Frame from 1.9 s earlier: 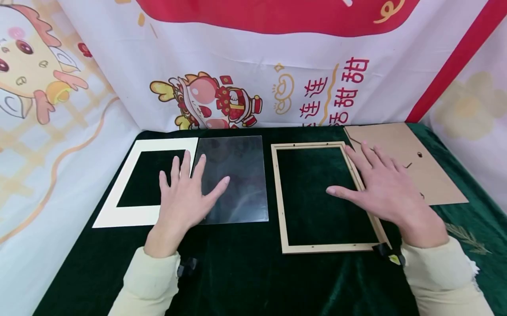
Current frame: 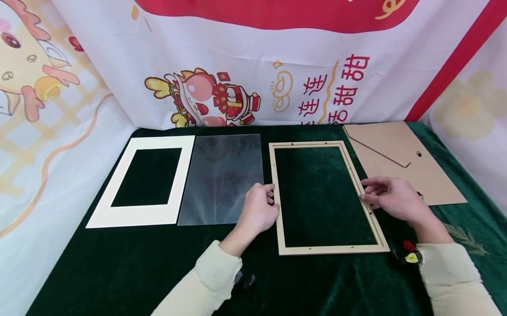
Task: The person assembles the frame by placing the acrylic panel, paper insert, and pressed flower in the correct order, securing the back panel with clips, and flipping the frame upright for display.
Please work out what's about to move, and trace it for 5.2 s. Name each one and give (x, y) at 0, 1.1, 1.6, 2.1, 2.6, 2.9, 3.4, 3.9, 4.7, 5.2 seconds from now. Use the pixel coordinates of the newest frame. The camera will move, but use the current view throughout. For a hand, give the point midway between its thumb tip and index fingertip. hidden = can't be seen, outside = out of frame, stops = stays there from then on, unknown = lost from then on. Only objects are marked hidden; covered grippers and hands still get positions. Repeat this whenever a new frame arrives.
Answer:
clear acrylic panel: (224, 177) (224, 177) (224, 177) (224, 177) (226, 176) (225, 176) (226, 176) (227, 173) (232, 166) (258, 170)
left hand: (273, 195) (223, 188) (189, 185) (188, 185) (192, 193) (191, 193) (192, 192) (187, 177) (189, 166) (216, 171)

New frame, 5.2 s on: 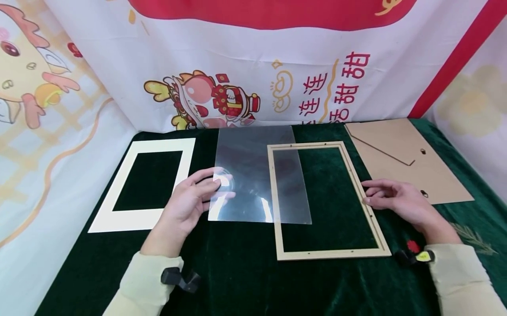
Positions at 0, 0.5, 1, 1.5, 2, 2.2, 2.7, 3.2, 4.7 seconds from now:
clear acrylic panel: (258, 172) (284, 182) (298, 187) (300, 191) (309, 192) (312, 191) (317, 191) (318, 194) (319, 196)
left hand: (217, 173) (243, 182) (257, 190) (259, 196) (267, 196) (270, 195) (276, 195) (278, 205) (279, 212)

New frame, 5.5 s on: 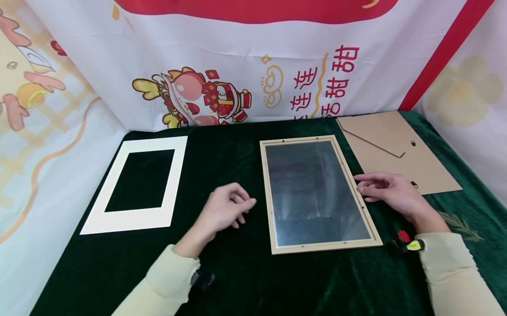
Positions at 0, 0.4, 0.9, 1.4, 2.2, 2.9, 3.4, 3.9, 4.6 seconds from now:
white paper mat: (139, 182) (139, 182) (139, 182) (140, 181) (148, 181) (171, 168) (191, 158) (234, 164) (277, 172)
left hand: (249, 201) (188, 177) (112, 189) (98, 195) (105, 199) unknown

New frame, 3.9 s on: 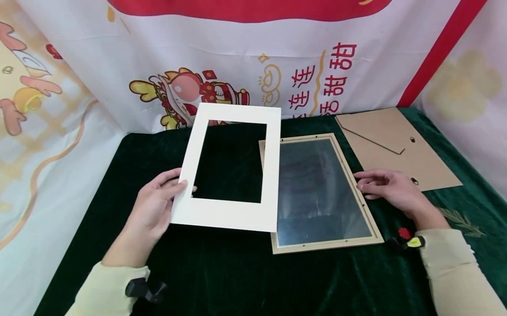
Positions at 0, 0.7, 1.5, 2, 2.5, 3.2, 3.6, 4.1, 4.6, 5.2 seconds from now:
white paper mat: (232, 164) (276, 171) (295, 180) (300, 183) (308, 183) (312, 186) (312, 188) (307, 186) stops
left hand: (182, 172) (225, 174) (251, 184) (259, 190) (268, 195) (271, 200) (270, 203) (263, 189) (259, 186) (257, 187)
right hand: (351, 179) (352, 179) (352, 178) (352, 178) (352, 179) (352, 179) (352, 179) (352, 179) (347, 179) (367, 172)

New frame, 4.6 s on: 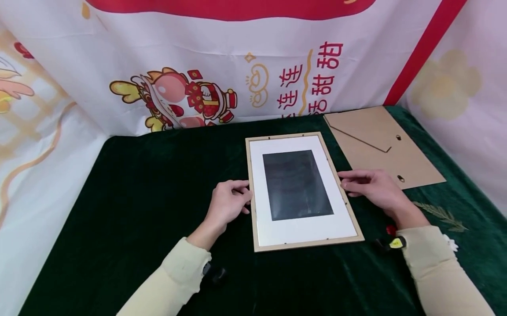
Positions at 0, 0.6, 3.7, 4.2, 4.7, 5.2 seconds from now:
pressed green fern sprig: (443, 217) hidden hidden hidden hidden (398, 197)
right hand: (336, 178) (355, 171) unknown

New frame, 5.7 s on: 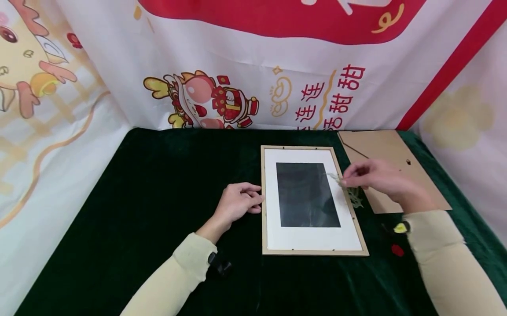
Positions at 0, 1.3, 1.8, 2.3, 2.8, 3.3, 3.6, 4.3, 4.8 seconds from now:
pressed green fern sprig: (349, 190) (305, 190) (304, 185) (302, 177) (302, 174) (305, 178) stops
right hand: (336, 180) (305, 181) (310, 186) (309, 177) (309, 174) (316, 173) (332, 176) (398, 210) (431, 229)

